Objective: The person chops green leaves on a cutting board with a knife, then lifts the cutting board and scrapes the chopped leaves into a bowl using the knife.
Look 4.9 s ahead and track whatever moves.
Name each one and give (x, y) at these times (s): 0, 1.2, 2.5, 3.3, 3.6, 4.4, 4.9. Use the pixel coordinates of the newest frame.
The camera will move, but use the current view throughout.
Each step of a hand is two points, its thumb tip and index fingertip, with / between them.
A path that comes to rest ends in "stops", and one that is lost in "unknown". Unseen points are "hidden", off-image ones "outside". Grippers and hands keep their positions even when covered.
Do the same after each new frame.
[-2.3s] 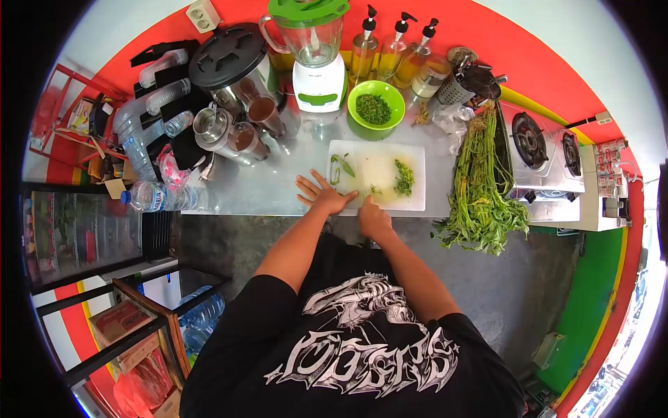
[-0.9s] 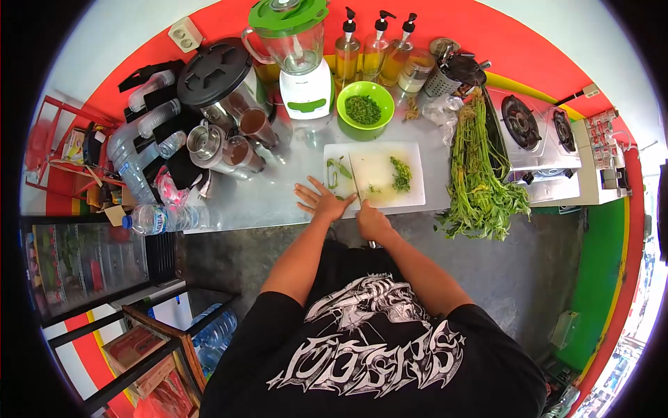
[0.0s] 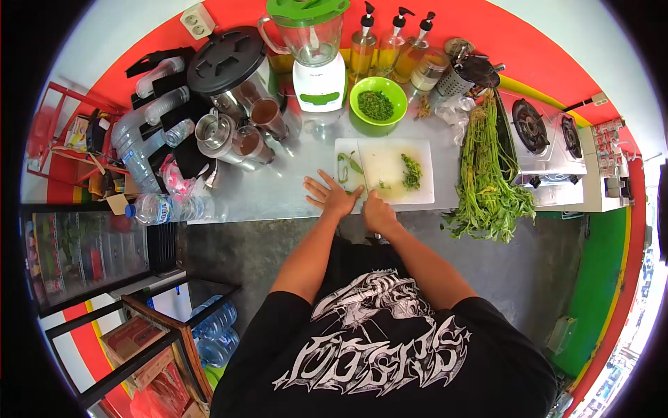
kitchen knife: (365, 181) (368, 179) (382, 185) (404, 179) (407, 177) (397, 177) (394, 174)
narrow green leaf with stem: hidden hidden (347, 199) (348, 195) (393, 180) (381, 186) (379, 186)
left hand: (363, 188)/(315, 172) (357, 186)/(319, 171) (336, 203)/(335, 196) (342, 186)/(345, 185) (384, 183)/(386, 180) (368, 191)/(328, 171) (368, 192)/(327, 172)
right hand: (366, 205)/(374, 201) (361, 201)/(371, 199) (388, 212)/(395, 207) (406, 205)/(411, 199) (409, 201)/(414, 198) (400, 205)/(405, 199) (394, 209)/(401, 198)

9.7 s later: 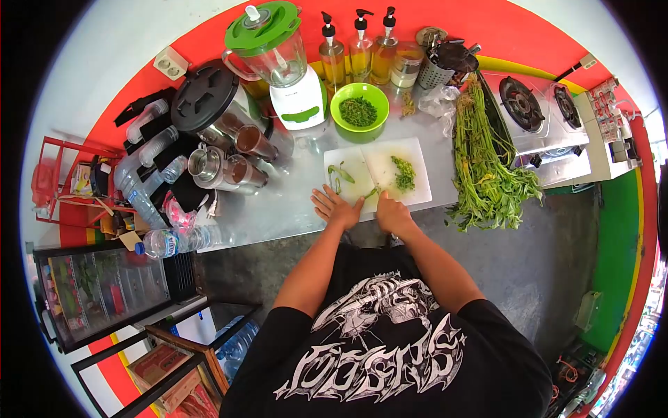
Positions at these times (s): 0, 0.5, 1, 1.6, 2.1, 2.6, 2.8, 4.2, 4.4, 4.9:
kitchen knife: (373, 178) (371, 178) (372, 182) (368, 180) (369, 183) (365, 184) (364, 184) (395, 176) (391, 178) (377, 185)
right hand: (384, 213)/(388, 204) (382, 211)/(386, 204) (382, 216)/(385, 207) (380, 212)/(383, 202) (377, 216)/(381, 206) (373, 215)/(379, 203) (372, 217)/(377, 206) (400, 208)/(407, 200) (398, 209)/(405, 200) (384, 214)/(390, 206)

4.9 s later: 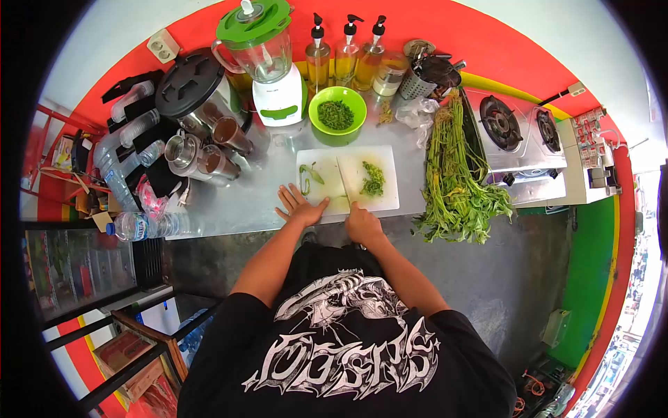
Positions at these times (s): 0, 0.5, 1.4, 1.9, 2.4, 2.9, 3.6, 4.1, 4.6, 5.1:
kitchen knife: (345, 188) (343, 191) (339, 184) (337, 187) (335, 185) (331, 185) (327, 184) (327, 189) (326, 182) (347, 185)
right hand: (350, 218)/(357, 211) (348, 218)/(354, 212) (341, 213)/(351, 204) (339, 217)/(348, 209) (339, 216)/(347, 209) (334, 216)/(344, 207) (331, 216)/(339, 207) (328, 221)/(335, 215) (326, 211)/(336, 204) (354, 214)/(361, 208)

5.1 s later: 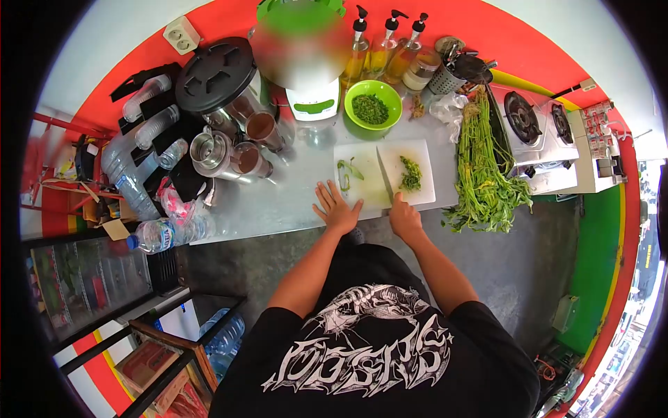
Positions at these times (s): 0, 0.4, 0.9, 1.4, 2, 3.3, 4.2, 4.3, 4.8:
kitchen knife: (386, 180) (404, 177) (403, 174) (413, 174) (400, 184) (394, 182) stops
thin curled green stem: (342, 178) (342, 178) (343, 178) (398, 186) (382, 194) (388, 187) (386, 191) stops
left hand: (361, 202)/(326, 182) (348, 194)/(334, 180) (348, 187)/(344, 185) (397, 190)/(395, 185) (384, 198)/(377, 195) (387, 189)/(364, 162) (385, 192)/(364, 162) stops
right hand: (395, 209)/(400, 202) (410, 205)/(414, 198) (410, 203)/(413, 198) (412, 205)/(418, 193) (402, 212)/(408, 208) (400, 218)/(405, 206) stops

